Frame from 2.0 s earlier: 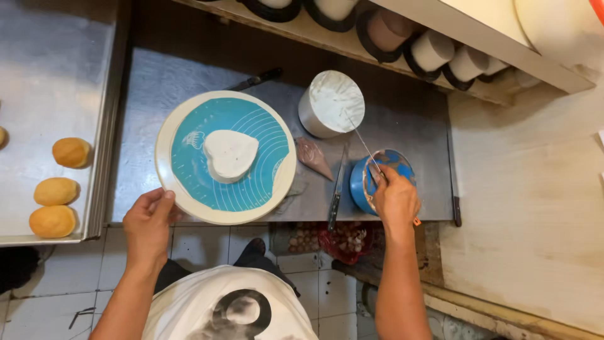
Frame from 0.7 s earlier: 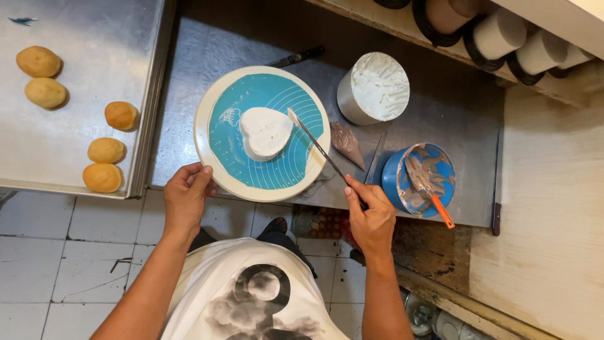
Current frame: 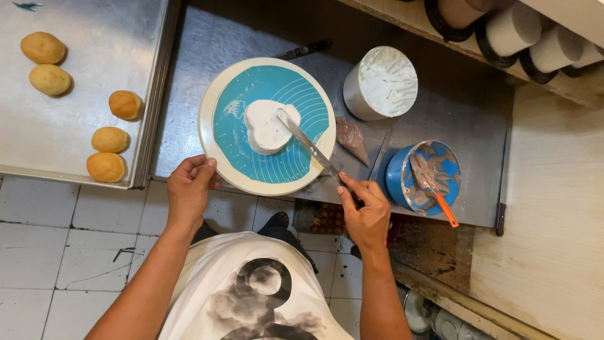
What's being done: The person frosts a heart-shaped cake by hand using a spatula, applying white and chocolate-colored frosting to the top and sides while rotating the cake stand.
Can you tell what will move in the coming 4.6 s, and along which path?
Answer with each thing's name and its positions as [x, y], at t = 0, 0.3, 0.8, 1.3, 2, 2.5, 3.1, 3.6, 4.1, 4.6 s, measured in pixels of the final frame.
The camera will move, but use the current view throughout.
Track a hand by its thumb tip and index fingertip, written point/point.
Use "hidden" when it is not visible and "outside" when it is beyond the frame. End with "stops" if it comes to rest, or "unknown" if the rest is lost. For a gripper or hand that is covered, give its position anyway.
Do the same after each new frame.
metal icing spatula with wooden handle: [319, 157] [359, 140] [405, 130] [339, 149] [327, 159] [333, 153] [316, 145] [294, 157] [336, 153] [328, 147]
left hand: [213, 162]/[211, 159] [210, 159]/[209, 157] [223, 172]/[217, 167] [217, 162]/[211, 159] [215, 161]/[209, 157] [227, 175]/[221, 171] [224, 171]/[218, 168] [231, 178]/[225, 175] [214, 155]/[215, 158] [217, 163]/[215, 162]
right hand: [342, 188]/[342, 175] [380, 175]/[377, 164] [422, 157]/[418, 150] [360, 182]/[365, 171] [349, 186]/[352, 176] [351, 186]/[354, 176] [335, 175]/[340, 166] [317, 184]/[321, 173] [354, 184]/[357, 178] [346, 179]/[350, 171]

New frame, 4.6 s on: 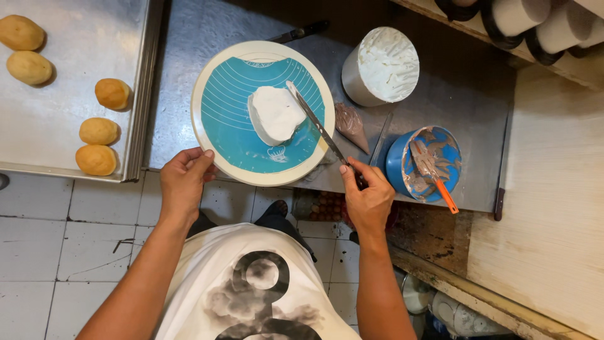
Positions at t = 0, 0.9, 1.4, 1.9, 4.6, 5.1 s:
cream cake turntable with blue mat and heart-shaped cake: [262, 113] [264, 113] [263, 114] [262, 114] [280, 134] [280, 134]
metal icing spatula with wooden handle: [326, 135] [318, 142] [329, 127] [306, 130] [361, 160] [385, 164]
left hand: [210, 154]/[208, 152] [233, 171]/[231, 173] [216, 157]/[214, 158] [219, 161]/[217, 161] [502, 276]/[514, 265] unknown
right hand: [344, 167]/[348, 160] [338, 170]/[339, 163] [348, 159]/[352, 152] [328, 160]/[333, 150] [355, 193]/[352, 183] [370, 196]/[365, 188]

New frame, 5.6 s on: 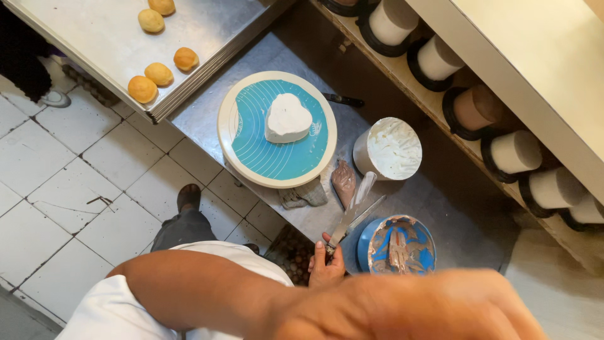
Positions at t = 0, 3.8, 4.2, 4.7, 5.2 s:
metal icing spatula with wooden handle: [346, 219] [398, 212] [409, 174] [392, 172] [394, 179]
right hand: [325, 248]/[325, 239] [368, 238]/[371, 239] [418, 196]/[423, 195] [404, 181]/[405, 186] [330, 230]/[350, 226]

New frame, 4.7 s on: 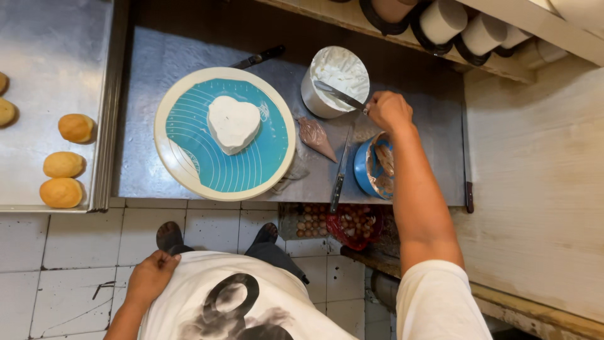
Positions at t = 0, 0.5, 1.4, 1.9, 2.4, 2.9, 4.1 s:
metal icing spatula with wooden handle: [354, 102] [368, 108] stops
long serrated knife with black handle: [341, 170] [343, 160] [272, 118] [175, 108] [181, 115] [195, 130] [173, 146]
left hand: [177, 255]/[172, 266] [199, 214]/[201, 208] [197, 189]/[197, 192] [213, 199]/[208, 208] [211, 199]/[208, 205] [206, 198]/[204, 205] [193, 192]/[192, 204]
right hand: [369, 105]/[372, 108] [331, 184]/[344, 169] [318, 130]/[309, 109] [221, 88]/[193, 94] [212, 99]/[200, 99] [226, 112]/[219, 115] [197, 129]/[201, 130]

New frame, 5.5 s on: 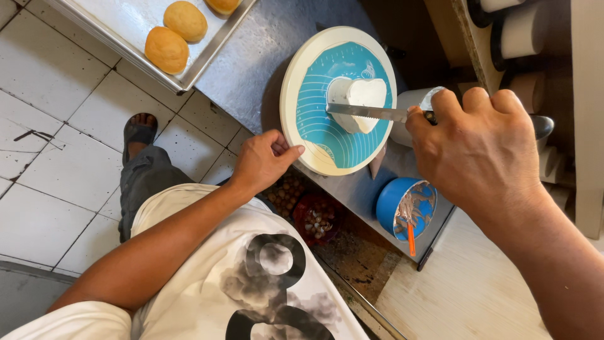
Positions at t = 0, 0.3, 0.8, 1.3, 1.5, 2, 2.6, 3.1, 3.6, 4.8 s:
long serrated knife with black handle: [404, 116] [406, 124] [411, 142] [441, 209] [444, 234] [379, 255] [407, 263] [442, 251] [399, 276] [359, 254]
blue bowl of chocolate frosting: [407, 208] [407, 208] [407, 208] [407, 208] [407, 208] [407, 208] [404, 216] [404, 214] [417, 198] [422, 202]
orange-handled rubber spatula: [409, 223] [409, 223] [409, 223] [409, 223] [409, 223] [409, 223] [409, 223] [421, 231] [428, 212] [428, 212]
left hand: [302, 148]/[285, 155] [301, 149]/[285, 156] [299, 141]/[284, 148] [284, 159]/[282, 156] [270, 176]/[269, 170] [294, 198]/[294, 191] [377, 237]/[372, 231] [382, 225]/[381, 230] [392, 216]/[392, 221] [288, 155]/[286, 147]
right hand: [421, 106]/[431, 128] [427, 117]/[430, 135] [436, 137]/[432, 151] [466, 223]/[466, 223] [453, 263]/[453, 256] [363, 276]/[375, 268] [394, 272]/[402, 274] [433, 263]/[427, 263] [398, 297]/[396, 291] [350, 266]/[343, 260]

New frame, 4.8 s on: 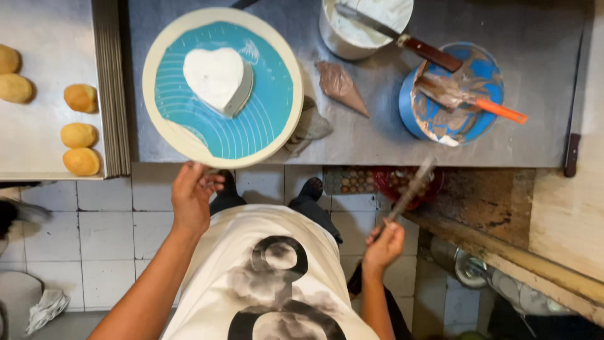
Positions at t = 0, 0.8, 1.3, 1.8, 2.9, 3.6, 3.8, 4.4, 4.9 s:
long serrated knife with black handle: [401, 205] [279, 151] stops
left hand: [205, 171]/[210, 164] [217, 167]/[221, 171] stops
right hand: [395, 223]/[385, 220] [302, 172]/[300, 177] [300, 172]/[297, 180] stops

